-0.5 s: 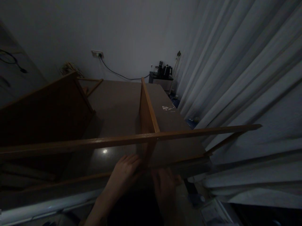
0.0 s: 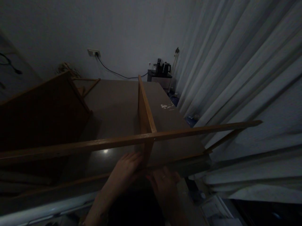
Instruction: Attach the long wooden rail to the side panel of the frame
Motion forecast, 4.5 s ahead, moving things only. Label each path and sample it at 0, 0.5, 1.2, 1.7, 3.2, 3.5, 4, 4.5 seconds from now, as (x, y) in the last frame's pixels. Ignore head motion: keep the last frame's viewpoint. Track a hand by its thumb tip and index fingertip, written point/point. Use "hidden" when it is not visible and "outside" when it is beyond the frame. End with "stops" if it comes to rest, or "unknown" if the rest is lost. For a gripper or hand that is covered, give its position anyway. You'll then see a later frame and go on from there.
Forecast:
left hand: (142, 168)/(144, 162) (141, 169)/(148, 159) (139, 170)/(145, 166) (138, 169)/(143, 166) (138, 171)/(146, 162) (136, 173)/(143, 162) (136, 175)/(140, 170) (137, 180)/(142, 166)
right hand: (151, 176)/(151, 179) (148, 173)/(150, 178) (149, 174)/(147, 177) (151, 173)/(147, 174) (147, 173)/(147, 177) (149, 173)/(146, 175) (149, 169)/(148, 173) (149, 164)/(152, 165)

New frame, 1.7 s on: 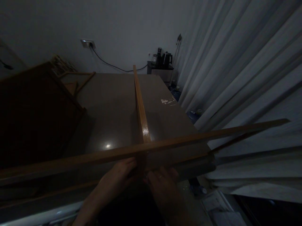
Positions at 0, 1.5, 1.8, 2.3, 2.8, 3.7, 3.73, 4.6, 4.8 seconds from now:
wooden side frame with long rails: (130, 151) (130, 148) (128, 150) (122, 157) (118, 160) (132, 147) (133, 147) (136, 133) (135, 133)
left hand: (136, 173)/(141, 169) (135, 174)/(144, 164) (134, 176)/(141, 164) (133, 179)/(138, 173) (134, 185)/(140, 169) (139, 182)/(148, 167) (139, 181)/(148, 167) (140, 179)/(145, 170) (140, 178)/(146, 167)
right hand: (149, 178)/(145, 178) (145, 177)/(146, 182) (146, 178)/(144, 180) (146, 175)/(146, 178) (147, 168)/(151, 169) (146, 175)/(148, 173) (146, 176)/(148, 173) (156, 201)/(147, 196) (157, 197)/(147, 186)

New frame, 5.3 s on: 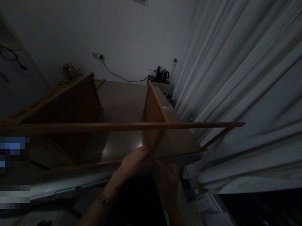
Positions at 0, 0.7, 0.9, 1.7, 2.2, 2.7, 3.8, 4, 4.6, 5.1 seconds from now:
left hand: (149, 159)/(152, 153) (148, 158)/(152, 152) (148, 158)/(151, 153) (149, 158)/(152, 152) (149, 159)/(153, 152) (149, 162)/(152, 154) (148, 162)/(147, 154) (149, 166)/(150, 162) (152, 164)/(154, 161) (151, 164)/(154, 160)
right hand: (161, 167)/(157, 162) (168, 162)/(165, 156) (176, 162)/(173, 156) (164, 166)/(161, 160) (158, 170)/(154, 167) (157, 170)/(154, 167) (155, 167)/(157, 161) (156, 166)/(159, 161) (154, 172)/(156, 165) (155, 171)/(155, 173)

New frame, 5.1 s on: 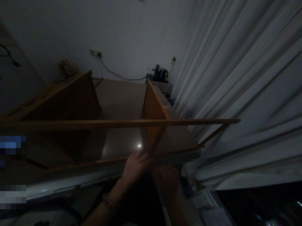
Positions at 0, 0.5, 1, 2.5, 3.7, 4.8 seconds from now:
left hand: (150, 162)/(153, 158) (151, 163)/(153, 160) (151, 162)/(153, 159) (149, 159)/(147, 159) (148, 161)/(149, 158) (151, 159)/(150, 157)
right hand: (155, 168)/(155, 171) (155, 166)/(149, 172) (152, 174)/(149, 171) (155, 167)/(155, 163) (155, 166)/(154, 161) (155, 170)/(154, 170)

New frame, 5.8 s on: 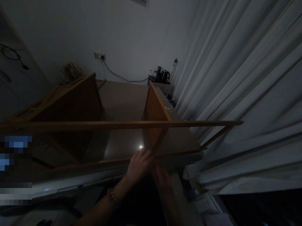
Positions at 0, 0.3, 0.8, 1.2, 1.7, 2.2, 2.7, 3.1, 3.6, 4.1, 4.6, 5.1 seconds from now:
right hand: (155, 169)/(152, 169) (155, 174)/(152, 168) (154, 172)/(151, 171) (154, 172)/(151, 170) (158, 168)/(156, 162) (157, 170)/(156, 172) (159, 168)/(156, 164) (155, 173)/(152, 168) (155, 171)/(153, 167) (159, 169)/(156, 172) (159, 168)/(156, 173) (160, 171)/(153, 174)

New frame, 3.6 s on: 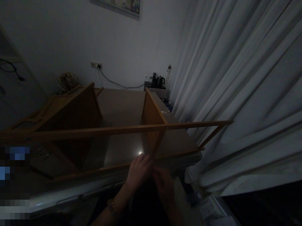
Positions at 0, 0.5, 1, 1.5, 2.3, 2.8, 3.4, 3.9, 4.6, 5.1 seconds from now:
right hand: (155, 174)/(153, 170) (159, 172)/(156, 175) (159, 171)/(157, 177) (160, 173)/(154, 177) (156, 171)/(154, 178) (155, 173)/(156, 168) (157, 178)/(153, 170) (156, 175)/(153, 174) (161, 172)/(159, 167) (156, 173)/(155, 176)

